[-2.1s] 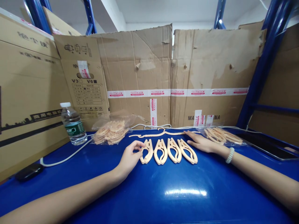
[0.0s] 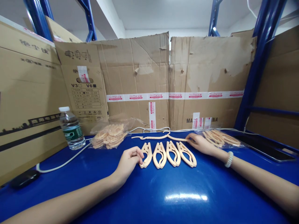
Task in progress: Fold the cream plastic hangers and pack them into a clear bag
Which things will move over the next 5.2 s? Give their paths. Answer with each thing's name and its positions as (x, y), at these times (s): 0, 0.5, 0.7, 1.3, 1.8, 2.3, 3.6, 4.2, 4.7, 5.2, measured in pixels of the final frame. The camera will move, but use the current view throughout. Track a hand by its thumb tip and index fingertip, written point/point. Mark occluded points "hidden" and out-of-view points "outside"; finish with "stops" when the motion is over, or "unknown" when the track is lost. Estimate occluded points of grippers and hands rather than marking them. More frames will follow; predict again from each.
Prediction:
cream folding plastic hanger: (168, 136) (171, 122) (163, 133) (159, 139) (159, 137) (159, 139) (161, 159) (162, 157) (163, 158) (164, 160)
left hand: (138, 161)/(143, 158) (142, 150)/(138, 139) (145, 150)/(140, 138) (146, 150)/(145, 145) (147, 150)/(145, 147) (145, 149)/(140, 142) (153, 160)/(154, 156) (156, 163)/(155, 152) (156, 169)/(158, 154) (154, 169)/(158, 153)
right hand: (187, 139)/(186, 142) (193, 133)/(193, 133) (189, 139)/(188, 140) (192, 143)/(185, 143) (190, 144)/(179, 138) (185, 143)/(179, 139) (178, 176)/(165, 157) (178, 171)/(165, 150) (178, 172)/(165, 156) (178, 171)/(165, 156)

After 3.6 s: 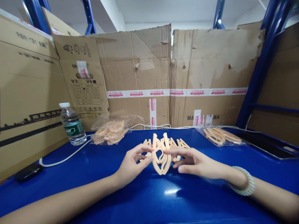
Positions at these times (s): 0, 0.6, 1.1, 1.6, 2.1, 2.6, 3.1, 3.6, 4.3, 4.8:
cream folding plastic hanger: (161, 156) (162, 153) (163, 154) (165, 156) (166, 158) (176, 150) (195, 142) (198, 147) (198, 148) (196, 144)
left hand: (154, 157)/(154, 152) (156, 159)/(155, 148) (156, 164)/(158, 151) (154, 165)/(159, 150) (154, 166)/(161, 151) (153, 169)/(160, 150) (153, 167)/(161, 152) (154, 167)/(161, 152) (154, 166)/(161, 152) (157, 177)/(161, 156)
right hand: (178, 172)/(165, 153) (178, 168)/(165, 147) (178, 168)/(165, 152) (179, 167)/(165, 152) (178, 163)/(165, 154) (183, 148)/(174, 146) (194, 142)/(195, 142) (204, 150)/(199, 146) (203, 148)/(202, 146) (188, 166)/(180, 145)

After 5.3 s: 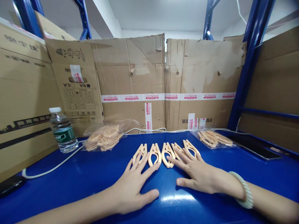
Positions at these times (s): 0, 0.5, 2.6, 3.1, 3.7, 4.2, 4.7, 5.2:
cream folding plastic hanger: (192, 150) (186, 145) (180, 139) stops
cream folding plastic hanger: (179, 152) (173, 146) (169, 139) stops
cream folding plastic hanger: (168, 155) (163, 148) (159, 139) stops
cream folding plastic hanger: (155, 156) (151, 149) (149, 138) stops
cream folding plastic hanger: (140, 155) (137, 149) (139, 139) stops
clear plastic bag: (112, 127) (112, 127) (112, 127) (112, 127) (113, 129) (163, 163) (160, 169) (156, 171)
left hand: (158, 195)/(160, 164) (154, 180)/(155, 154) (141, 158)/(146, 156) (130, 145)/(131, 136) (127, 140)/(130, 129) (137, 188)/(152, 187) (152, 175)/(146, 172) (152, 174)/(155, 178)
right hand: (175, 185)/(168, 158) (166, 170)/(163, 149) unknown

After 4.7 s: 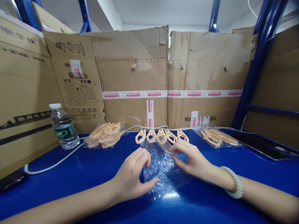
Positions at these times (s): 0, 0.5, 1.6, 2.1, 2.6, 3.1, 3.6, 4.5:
cream folding plastic hanger: (183, 137) (183, 137) (183, 136) (192, 147) (186, 154) (175, 168) (170, 158) (171, 162)
cream folding plastic hanger: (171, 137) (171, 137) (171, 137) (171, 137) (171, 137) (171, 137) (171, 137) (188, 145)
clear plastic bag: (164, 169) (160, 171) (168, 174) (169, 175) (168, 172) (164, 171) (164, 171) (166, 174)
left hand: (155, 174)/(148, 171) (154, 173)/(157, 177) (156, 180)/(164, 177) (157, 180)/(166, 176) (157, 177)/(166, 173) (159, 180)/(167, 175) (159, 182)/(167, 178) (156, 182)/(162, 181)
right hand: (174, 156)/(170, 154) (170, 165)/(165, 165) (194, 136)/(178, 135) (202, 146)/(194, 147) (197, 149)/(191, 142) (175, 187)/(175, 186) (175, 163)/(179, 166) (201, 145)/(193, 144)

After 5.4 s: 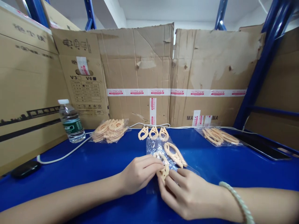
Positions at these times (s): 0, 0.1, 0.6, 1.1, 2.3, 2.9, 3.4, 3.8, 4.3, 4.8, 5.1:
cream folding plastic hanger: (162, 167) (160, 161) (154, 156) (154, 156) (154, 156) (154, 156) (154, 156) (154, 156) hidden hidden hidden
cream folding plastic hanger: (164, 134) (164, 134) (164, 134) (174, 137) (166, 168) (156, 151) (156, 151) (156, 151) hidden hidden hidden
cream folding plastic hanger: (154, 133) (154, 133) (154, 133) (154, 133) (154, 133) (154, 133) (159, 134) (187, 138) (169, 157) (166, 161) (166, 161)
left hand: (158, 170)/(166, 171) (158, 169)/(166, 171) (157, 170)/(165, 170) (160, 175)/(163, 171) (156, 167)/(165, 164) (156, 169)/(164, 169) (157, 170)/(165, 171) (155, 168)/(162, 170) (155, 169)/(164, 168) (157, 170)/(164, 173) (157, 171)/(163, 174)
right hand: (167, 191)/(161, 182) (165, 184)/(159, 175) (169, 139)/(165, 140) (181, 138)/(173, 136) (169, 188)/(169, 189) (167, 131)/(157, 131) (166, 133)/(160, 133) (194, 139)/(188, 134) (172, 179)/(172, 178) (162, 140)/(160, 140) (148, 133)/(141, 131)

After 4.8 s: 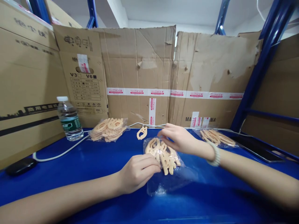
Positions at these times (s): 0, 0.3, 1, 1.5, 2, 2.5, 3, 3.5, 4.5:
cream folding plastic hanger: (142, 133) (142, 133) (162, 126) (179, 185) (162, 162) (161, 160) (156, 156) (162, 163) hidden
clear plastic bag: (166, 166) (167, 166) (164, 167) (165, 163) (160, 158) (158, 157) (159, 159) (160, 161) (156, 150)
left hand: (156, 169)/(162, 173) (155, 170)/(162, 173) (154, 170)/(160, 174) (151, 165)/(159, 164) (152, 165)/(160, 168) (150, 156)/(155, 153) (149, 157)/(154, 159) (149, 164)/(157, 165) (144, 154)/(140, 164)
right hand: (161, 140)/(159, 140) (146, 133)/(139, 131) (170, 123)/(167, 124) (196, 210)/(181, 207) (165, 185)/(164, 181) (161, 177)/(164, 180) (154, 175)/(152, 171) (186, 179)/(172, 159) (174, 150)/(175, 158)

